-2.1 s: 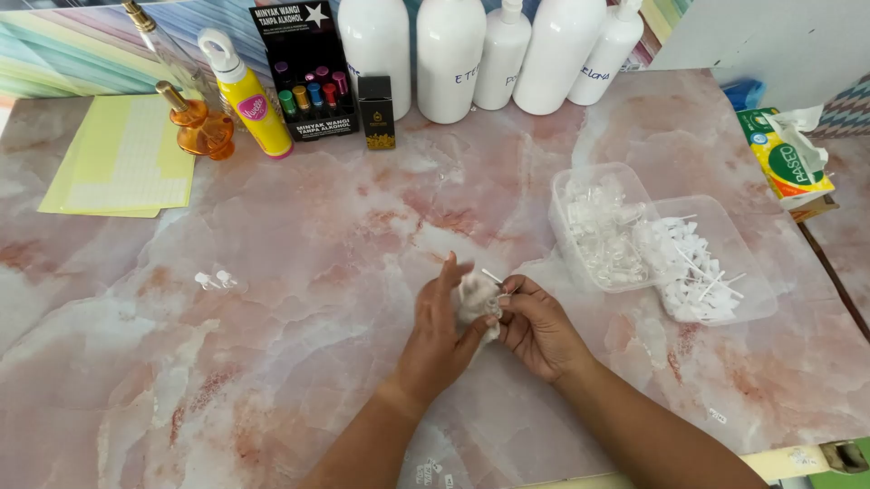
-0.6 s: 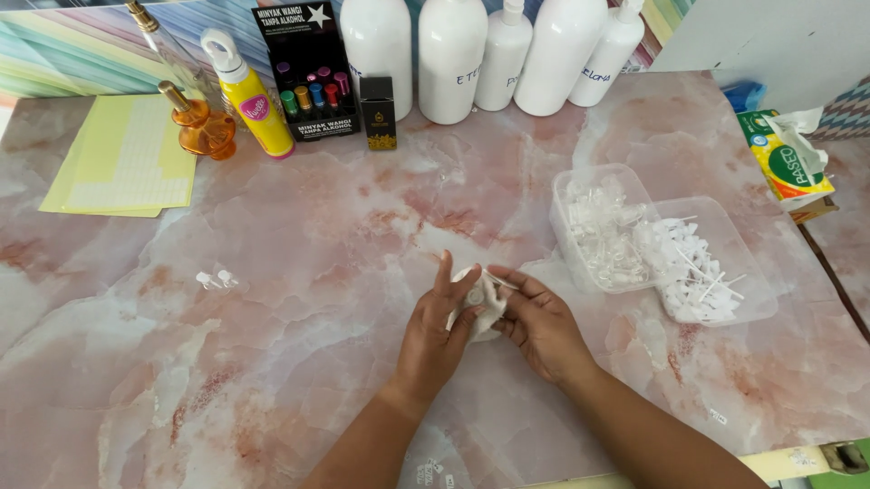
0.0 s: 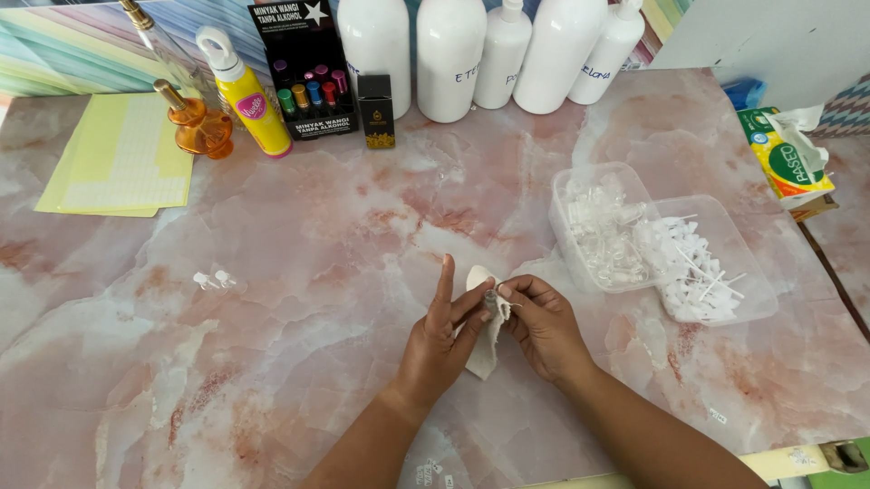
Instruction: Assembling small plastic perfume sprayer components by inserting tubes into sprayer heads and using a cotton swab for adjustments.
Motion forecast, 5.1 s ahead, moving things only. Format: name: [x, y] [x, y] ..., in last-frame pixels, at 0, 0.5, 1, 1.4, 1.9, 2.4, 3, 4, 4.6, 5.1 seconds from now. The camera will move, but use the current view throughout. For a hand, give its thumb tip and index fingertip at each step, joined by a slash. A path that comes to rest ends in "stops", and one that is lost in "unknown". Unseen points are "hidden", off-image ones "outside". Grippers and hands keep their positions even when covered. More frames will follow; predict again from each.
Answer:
off-white cloth: [485, 333] [481, 334] [510, 344] [604, 385] [558, 344] [569, 331] [597, 331] stops
small clear vial: [491, 296] [483, 299] [468, 293] [454, 294] [464, 286] [475, 295] [474, 300] [473, 295] [473, 295] hidden
white sprayer head with tube: hidden hidden hidden hidden hidden hidden hidden hidden [775, 278] [703, 287]
left hand: [484, 317]/[443, 257] [480, 317]/[439, 255] [470, 310]/[421, 254] [463, 307]/[421, 252] [470, 305]/[437, 248] [479, 311]/[457, 254] [474, 313]/[453, 253] [705, 300]/[713, 290] [732, 312]/[759, 281] [696, 311]/[710, 275]
right hand: [498, 288]/[500, 291] [492, 301]/[491, 288] [502, 309]/[503, 292] [624, 353]/[627, 349] [556, 325]/[548, 320] [569, 318]/[554, 300] [617, 333]/[613, 324] [718, 298]/[719, 285] [756, 303]/[759, 273] [698, 299]/[721, 265]

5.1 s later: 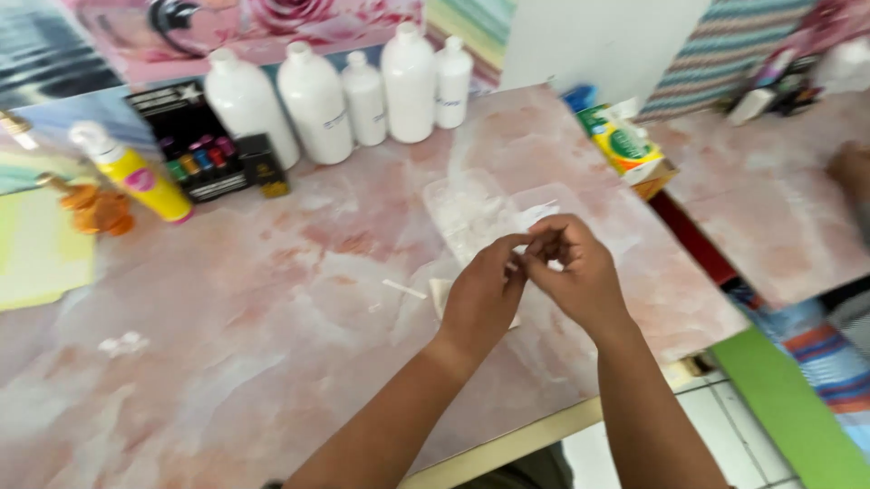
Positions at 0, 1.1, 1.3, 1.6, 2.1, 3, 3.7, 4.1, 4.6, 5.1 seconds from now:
white sprayer head with tube: [525, 250] [376, 305] [377, 309] hidden hidden hidden hidden [386, 300] [392, 288] [387, 292]
plastic tub of clear vials: [472, 216] [472, 216] [472, 216] [473, 219] [459, 223] [445, 228] stops
plastic tub of white sprayer parts: [546, 209] [546, 209] [546, 209] [546, 209] [546, 209] [529, 218] [521, 227] stops
left hand: [525, 270]/[527, 240] [370, 312]/[366, 292] [372, 311]/[367, 289] [370, 309]/[366, 288] [378, 311]/[374, 288] [377, 314]/[375, 292] [375, 313]/[370, 293] [384, 310]/[376, 289] [384, 320]/[356, 280] [388, 317]/[384, 294]
right hand: [526, 260]/[531, 230] [383, 304]/[373, 294] [382, 312]/[375, 298] [463, 265]/[471, 245] [431, 269]/[430, 258] [508, 236]/[506, 226] [415, 285]/[411, 256] [388, 301]/[382, 293] [396, 287]/[398, 278] [392, 292]/[391, 280]

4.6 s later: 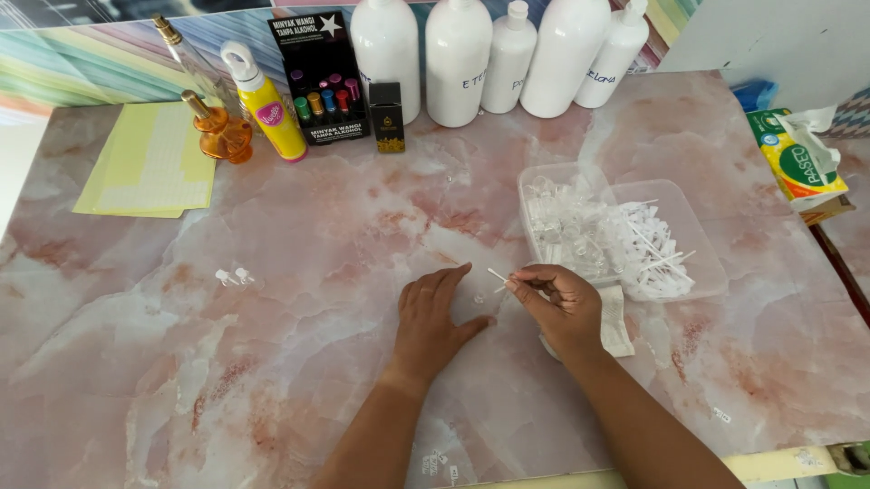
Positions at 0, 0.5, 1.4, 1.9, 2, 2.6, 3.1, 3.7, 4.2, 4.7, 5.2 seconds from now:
small clear vial: [478, 297] [488, 304] [488, 302] [489, 304] [489, 304] [487, 297] [486, 296] [478, 300] [327, 296] [271, 281] [270, 274]
white sprayer head with tube: [506, 285] [502, 290] [491, 294] [491, 296] [491, 296] [496, 292] [491, 291] [483, 286] [328, 282] [269, 268] [266, 263]
left hand: [486, 315]/[466, 266] [492, 313]/[493, 288] [493, 317]/[479, 288] [494, 318]/[479, 285] [495, 319]/[480, 285] [486, 309]/[473, 279] [485, 313]/[475, 275] [474, 312]/[465, 276] [324, 299]/[305, 275] [300, 300]/[258, 278] [299, 297]/[253, 284]
right hand: [511, 286]/[515, 276] [508, 292]/[511, 279] [495, 303]/[495, 294] [497, 307]/[494, 297] [496, 309]/[493, 294] [490, 305]/[489, 284] [487, 305]/[487, 283] [484, 307]/[487, 285] [328, 295]/[328, 271] [272, 279]/[270, 265] [274, 273]/[266, 257]

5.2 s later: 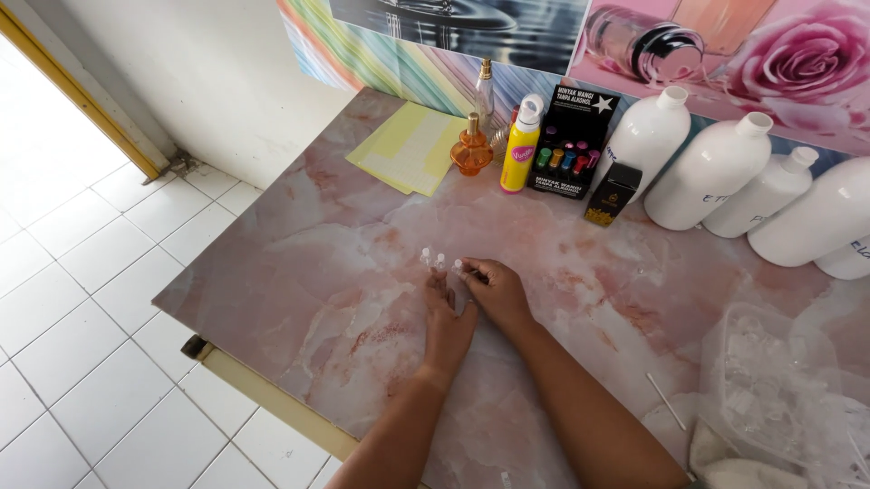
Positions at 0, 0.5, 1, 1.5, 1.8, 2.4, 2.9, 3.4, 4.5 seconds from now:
small clear vial: hidden hidden hidden hidden hidden hidden hidden [813, 404] [632, 369]
white cotton swab: [666, 401] [666, 401] [666, 401] [666, 401] [666, 401] [666, 401] [666, 401] hidden [664, 382]
left hand: [472, 304]/[444, 275] [476, 307]/[447, 272] [484, 315]/[448, 280] [594, 355]/[610, 346] [609, 374]/[626, 363] [730, 391]/[762, 381] [767, 406]/[777, 395] [800, 404]/[809, 391] [635, 366]/[642, 364]
right hand: [462, 275]/[461, 259] [461, 277]/[461, 258] [481, 276]/[481, 249] [605, 375]/[608, 348] [602, 401]/[601, 372] [736, 425]/[745, 390] [783, 426]/[782, 413] [835, 423]/[823, 414] [671, 407]/[664, 386]

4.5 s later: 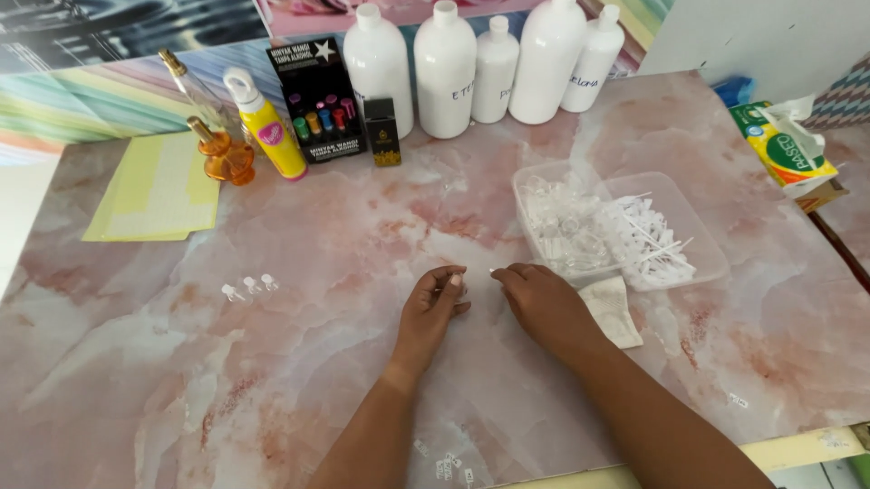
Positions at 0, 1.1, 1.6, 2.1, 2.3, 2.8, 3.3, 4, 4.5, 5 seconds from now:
small clear vial: [457, 280] [476, 301] [477, 303] [479, 300] [480, 297] [481, 303] [484, 302] stops
white cotton swab: [493, 272] [526, 282] [499, 296] [503, 288] [503, 286] [504, 293] [504, 290] [510, 286] [517, 284] [504, 290]
left hand: [455, 276]/[464, 270] [486, 308]/[480, 287] [494, 315]/[487, 290] [484, 313]/[477, 288] [482, 308]/[476, 288] [487, 314]/[481, 293] [485, 310]/[480, 290] [487, 313]/[480, 292] [481, 307]/[478, 288] [476, 299]/[480, 287]
right hand: [508, 288]/[497, 275] [524, 290]/[538, 255] [505, 302]/[512, 262] [512, 288]/[516, 280] [508, 283]/[510, 284] [515, 286]/[514, 291] [506, 289]/[507, 283] [520, 280]/[517, 276] [529, 272]/[521, 281] [520, 291]/[515, 284]

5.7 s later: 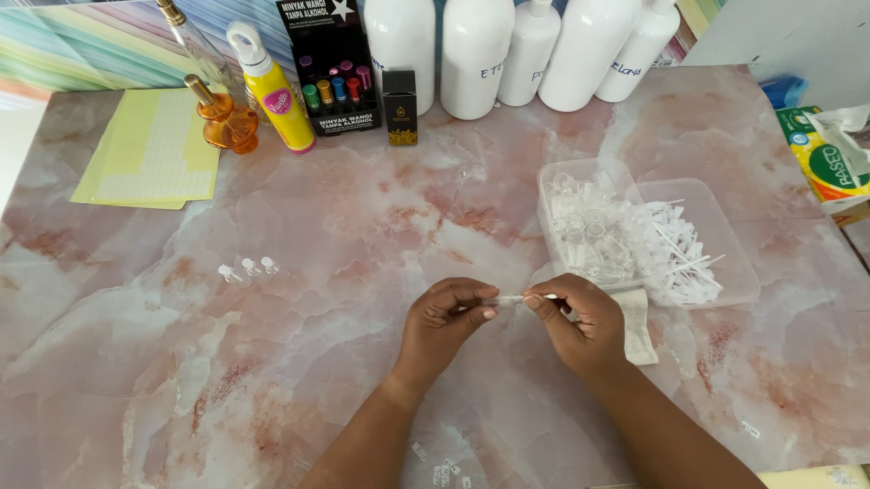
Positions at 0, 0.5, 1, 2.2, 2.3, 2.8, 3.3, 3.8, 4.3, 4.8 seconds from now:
white cotton swab: [525, 297] [522, 300] [521, 307] [522, 306] [522, 305] [520, 308] [528, 304] [529, 290] [529, 316] [531, 298]
left hand: [494, 308]/[492, 288] [497, 311]/[492, 287] [502, 317]/[500, 294] [503, 321]/[502, 289] [514, 334]/[509, 291] [505, 319]/[501, 293] [503, 315]/[501, 293] [499, 311]/[490, 291] [502, 321]/[491, 297] [494, 312]/[494, 295]
right hand: [530, 293]/[526, 294] [527, 295]/[524, 302] [522, 300]/[520, 306] [525, 302]/[519, 296] [525, 300]/[518, 293] [517, 305]/[513, 309] [534, 296]/[531, 308] [544, 276]/[534, 288] [521, 316]/[520, 307] [536, 290]/[531, 289]

